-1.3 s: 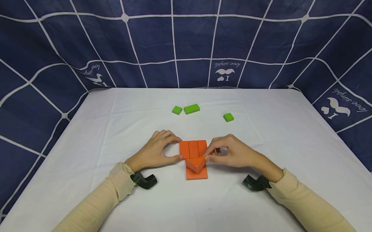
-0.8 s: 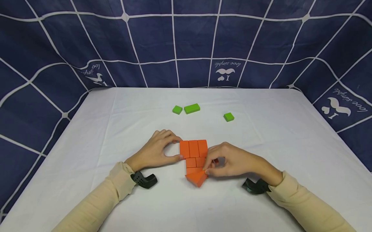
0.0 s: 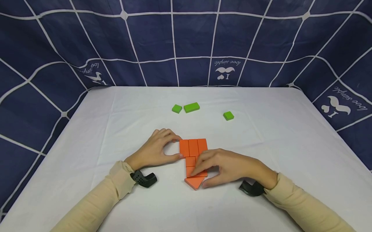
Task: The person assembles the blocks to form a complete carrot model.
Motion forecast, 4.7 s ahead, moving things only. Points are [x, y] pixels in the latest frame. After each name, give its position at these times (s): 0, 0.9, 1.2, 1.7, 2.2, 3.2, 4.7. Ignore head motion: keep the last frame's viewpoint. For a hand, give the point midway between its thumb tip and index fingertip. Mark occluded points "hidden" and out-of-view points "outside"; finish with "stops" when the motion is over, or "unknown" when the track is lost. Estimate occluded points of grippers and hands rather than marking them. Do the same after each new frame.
right hand: [195, 184] [197, 184] [197, 184] [197, 164] [200, 125] [195, 106] [195, 108]

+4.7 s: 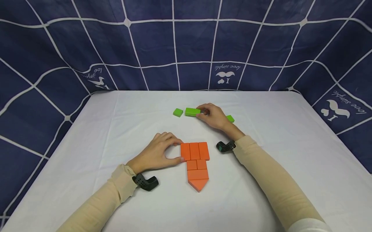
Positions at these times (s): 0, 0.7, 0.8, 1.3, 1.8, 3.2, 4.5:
green rectangular block: [193, 112] [195, 120] [195, 123] [195, 133] [193, 138] stops
right hand: [195, 111] [198, 120] [198, 123] [198, 133] [197, 138] [218, 118] [223, 118]

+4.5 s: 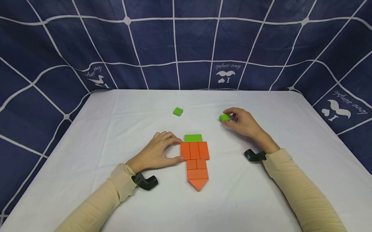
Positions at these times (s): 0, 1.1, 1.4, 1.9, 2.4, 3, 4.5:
green square block: [224, 118] [205, 128] [203, 130] stops
green square block: [178, 111] [178, 111] [178, 111] [178, 111] [178, 111] [178, 111] [182, 122]
left hand: [180, 153] [180, 153] [180, 153] [180, 153] [180, 153] [174, 133] [177, 125]
right hand: [223, 118] [203, 129] [201, 131] [199, 133] [203, 134] [205, 153] [205, 153]

